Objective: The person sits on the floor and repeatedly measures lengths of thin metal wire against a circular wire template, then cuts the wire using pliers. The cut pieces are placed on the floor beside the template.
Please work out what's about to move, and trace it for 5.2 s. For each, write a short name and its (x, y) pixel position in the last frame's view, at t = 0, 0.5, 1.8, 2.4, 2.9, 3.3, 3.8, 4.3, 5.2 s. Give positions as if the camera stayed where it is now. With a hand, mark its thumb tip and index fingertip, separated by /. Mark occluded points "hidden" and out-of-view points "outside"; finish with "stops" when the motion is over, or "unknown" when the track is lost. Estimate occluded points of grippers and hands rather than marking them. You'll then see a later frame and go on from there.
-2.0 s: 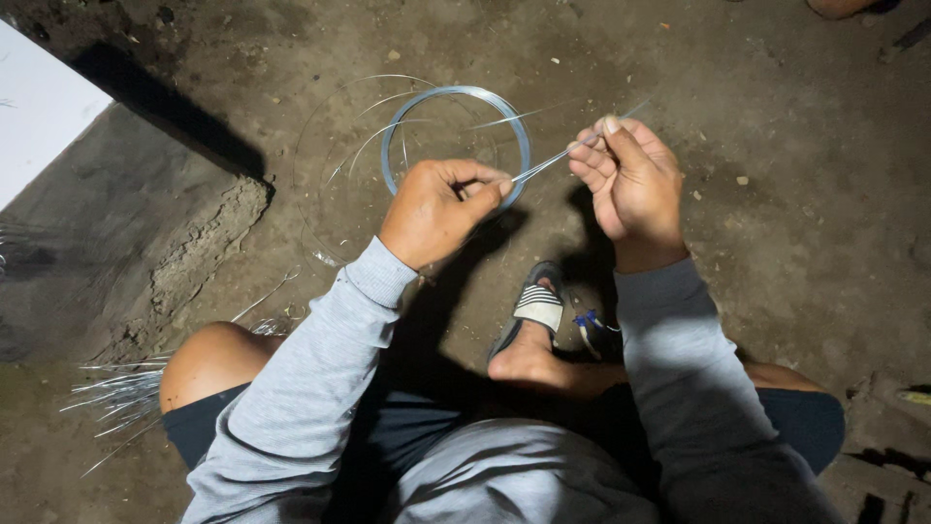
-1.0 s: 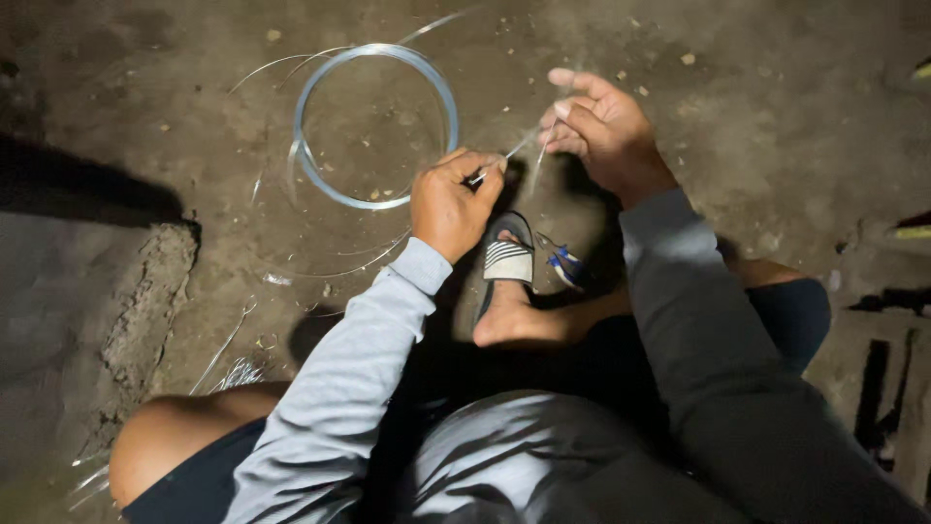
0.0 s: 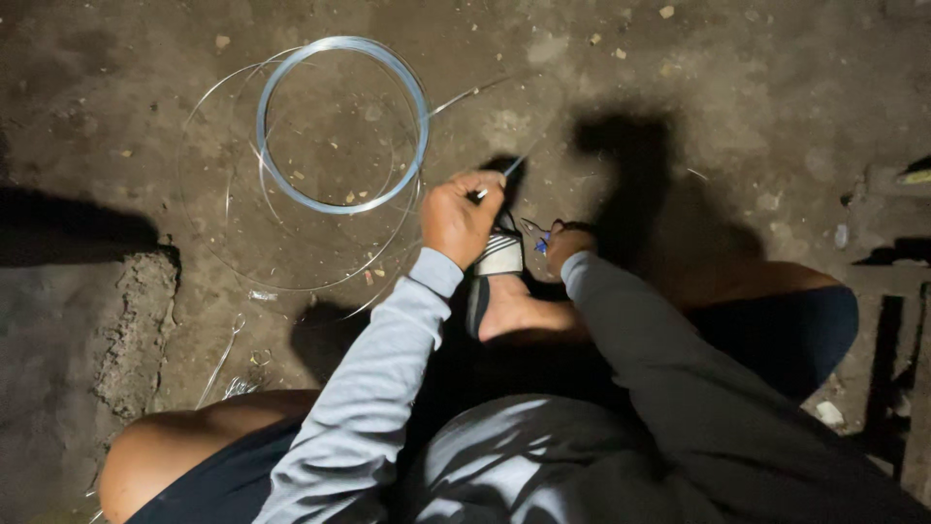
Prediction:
blue and white handled pliers: (543, 243) (538, 212) (557, 204) (554, 222) (551, 269) (552, 287) hidden hidden hidden
bunch of long thin wire strands: (511, 169) (511, 175) (536, 175) (508, 201) (485, 176) (456, 146) (311, 113) (219, 192) (120, 70)
short single measuring wire: (695, 173) (695, 173) (695, 173) (695, 173) (695, 173) (695, 173) hidden hidden (464, 87)
left hand: (497, 185)/(498, 179) (497, 194)/(499, 186) (529, 184)/(530, 186) (519, 206)/(514, 203) (489, 183)/(488, 179) (455, 152)/(448, 148) (302, 125)/(295, 117) outside (101, 90)/(140, 109)
right hand: (552, 250)/(562, 230) (550, 233)/(547, 224) (548, 223)/(560, 227) (552, 240)/(565, 249) (563, 278)/(569, 269) (566, 226)/(564, 218) (558, 196)/(567, 190) (609, 175)/(620, 192) (520, 81)/(510, 84)

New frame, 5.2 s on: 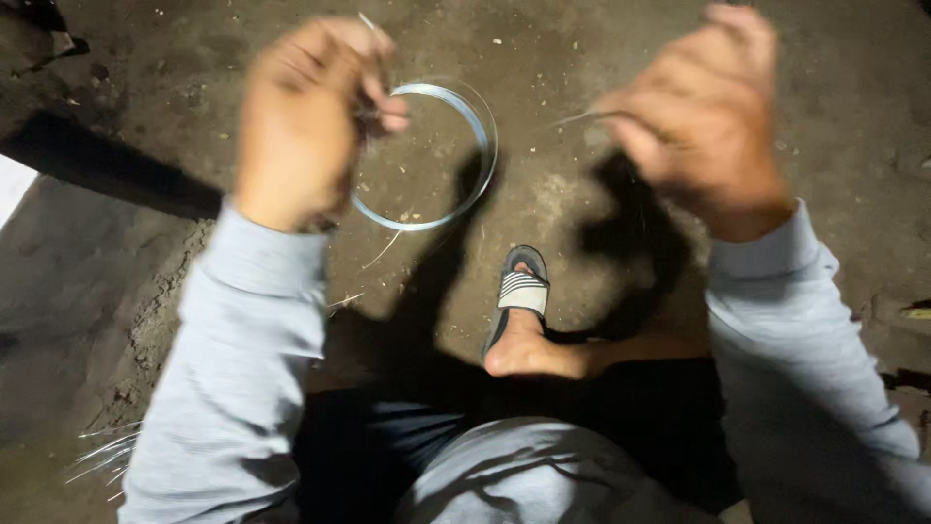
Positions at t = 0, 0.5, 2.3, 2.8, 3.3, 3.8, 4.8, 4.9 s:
bunch of long thin wire strands: (372, 35) (442, 156) (399, 84) (493, 143) (412, 88) (425, 108) (505, 183) (505, 186)
short single measuring wire: (579, 118) (479, 103) hidden hidden hidden hidden hidden hidden
left hand: (353, 45)/(371, 64) (437, 161)/(453, 172) (330, 13)/(349, 35) (473, 188)/(502, 182) (419, 117)/(442, 106) (413, 21)/(437, 14) (428, 211)/(433, 226) (426, 211)/(430, 216)
right hand: (629, 120)/(620, 120) (471, 140)/(491, 52) (433, 160)/(412, 157) outside (458, 85)/(429, 92) (424, 174)/(412, 185) (611, 53)/(598, 52) (616, 51)/(605, 51)

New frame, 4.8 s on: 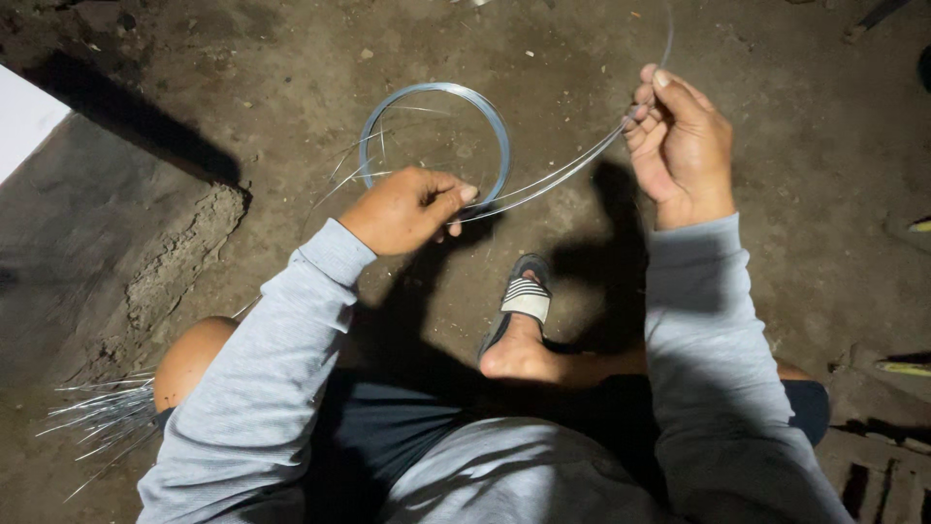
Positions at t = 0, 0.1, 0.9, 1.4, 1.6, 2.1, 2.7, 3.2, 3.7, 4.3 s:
blue and white handled pliers: hidden hidden hidden hidden hidden hidden (605, 305) hidden hidden (582, 296)
bunch of long thin wire strands: (545, 182) (546, 184) (555, 172) (552, 182) (555, 185) (563, 188) (590, 188) (594, 212) stops
short single measuring wire: hidden hidden hidden hidden hidden hidden (598, 223) (629, 187) stops
left hand: (472, 196)/(469, 212) (471, 195)/(469, 203) (523, 196)/(524, 193) (524, 194)/(521, 204) (522, 197)/(523, 199) (530, 202)/(533, 197) (573, 203)/(573, 200) (581, 219)/(584, 219) (571, 218)/(574, 220) (578, 215)/(577, 213)
right hand: (664, 76)/(652, 74) (670, 76)/(658, 74) (627, 106)/(604, 101) (609, 146)/(597, 152) (637, 139)/(624, 146) (637, 147)/(625, 153) (632, 204)/(623, 188) (572, 273)/(566, 267) (560, 358)/(568, 353) (570, 316)/(571, 318)

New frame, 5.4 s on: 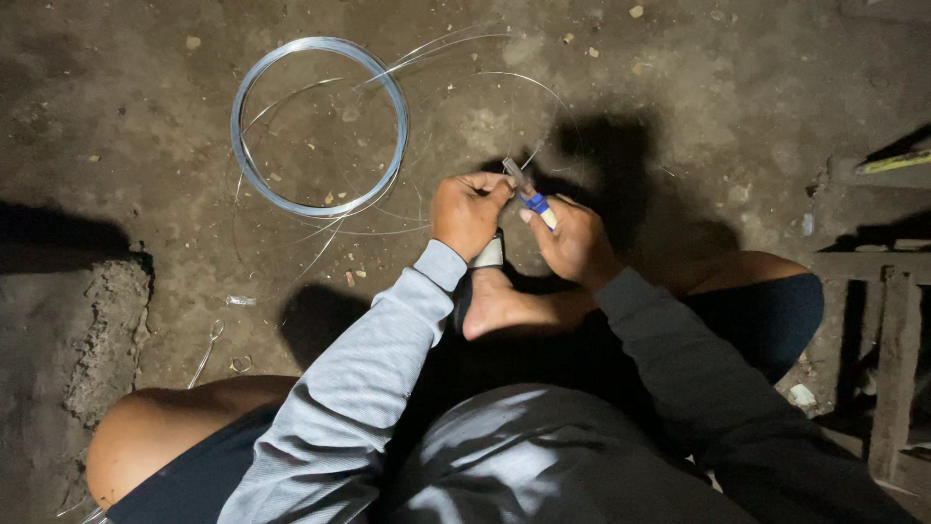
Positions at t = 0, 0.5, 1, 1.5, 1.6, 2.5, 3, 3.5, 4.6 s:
blue and white handled pliers: (535, 201) (535, 207) (541, 237) (532, 268) (533, 267) (522, 250) stops
bunch of long thin wire strands: (514, 179) (496, 200) (393, 223) (359, 231) (359, 236) (356, 229) (342, 189) (313, 213) (309, 200)
curved cut wire pieces: hidden (481, 102) (481, 102) (481, 102) (481, 102) (461, 68) (485, 76) (519, 87) (560, 102)
left hand: (507, 186)/(509, 181) (504, 195)/(502, 195) (469, 231)/(471, 226) (436, 254)/(432, 249) (429, 258)/(427, 257) (442, 215)/(447, 209) (366, 181)/(369, 178) (325, 212)/(326, 205) (321, 204)/(324, 189)
right hand: (525, 214)/(537, 220) (536, 217)/(545, 219) (545, 254)/(552, 251) (538, 283)/(545, 271) (539, 268)/(548, 259) (505, 95)/(512, 120) (657, 8)/(637, 23) (549, 158)/(557, 148) (392, 145)/(343, 103)

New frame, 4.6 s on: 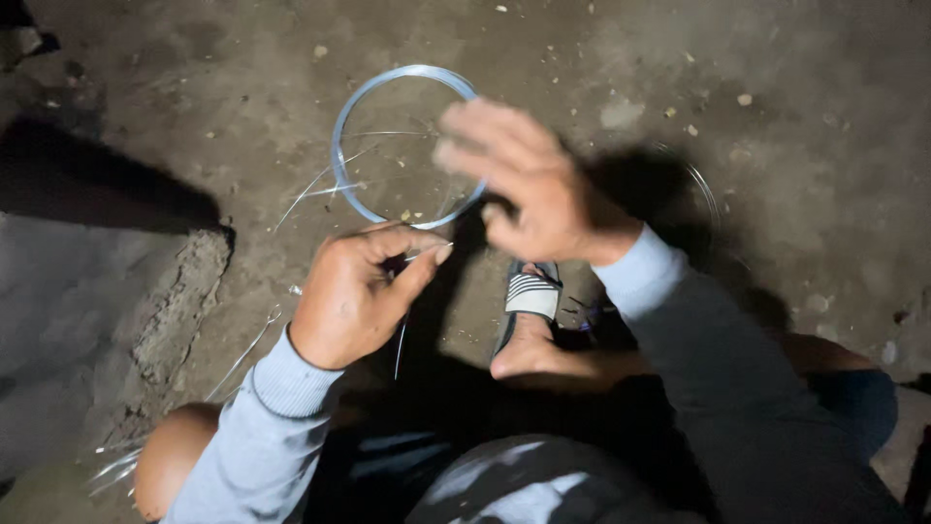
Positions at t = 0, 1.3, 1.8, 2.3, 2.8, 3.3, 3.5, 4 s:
bunch of long thin wire strands: (422, 253) (35, 73) (245, 134) (241, 147) (285, 193) (333, 226) (331, 217) (343, 220)
short single measuring wire: hidden outside (308, 111) hidden hidden hidden hidden hidden
left hand: (433, 261)/(438, 244) outside (195, 95)/(232, 80) (216, 162)/(226, 115) (286, 221)/(313, 186) (313, 258)/(343, 267) (312, 258)/(341, 269) (326, 254)/(358, 260)
right hand: (505, 207)/(473, 162) (622, 57)/(596, 68) (350, 232)/(331, 216) (337, 262)/(335, 249) (367, 246)/(350, 233) (351, 223)/(331, 197) (349, 221)/(327, 173) (363, 205)/(342, 187)

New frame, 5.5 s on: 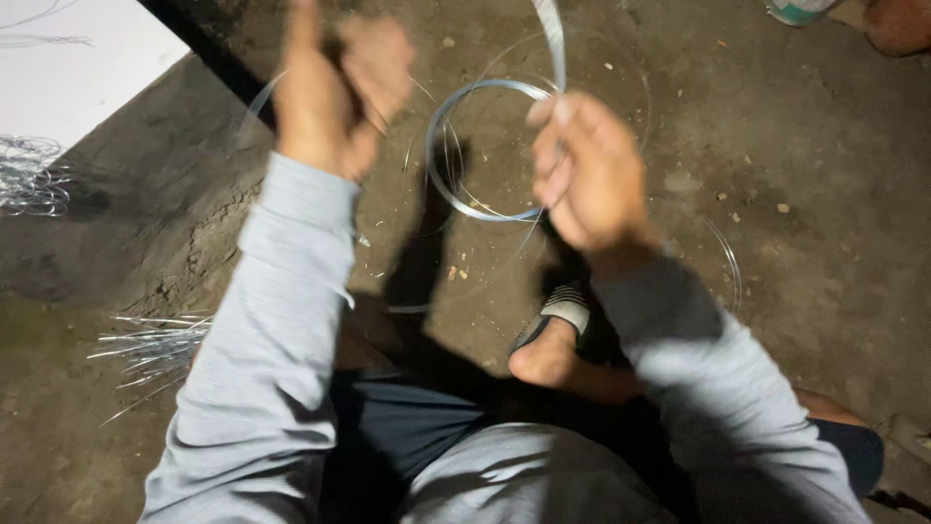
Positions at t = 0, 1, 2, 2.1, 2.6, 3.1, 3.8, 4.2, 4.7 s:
bunch of long thin wire strands: (559, 80) (500, 65) (564, 166) (581, 166) (603, 165) (596, 168) (585, 175) (586, 187) (597, 185)
left hand: outside/(367, 33) (502, 91)/(523, 90) (530, 158)/(547, 199) (546, 181)/(560, 209) (574, 190)/(579, 188) (573, 184)/(576, 186) (550, 193)/(553, 188) (554, 199)/(555, 196) (578, 201)/(581, 201)
right hand: (565, 116)/(540, 123) (547, 114)/(519, 112) (613, 120)/(599, 118) (640, 111)/(624, 111) (654, 120)/(637, 117) (601, 162)/(591, 158) (646, 142)/(638, 139) (637, 157)/(631, 146) (603, 232)/(588, 223)

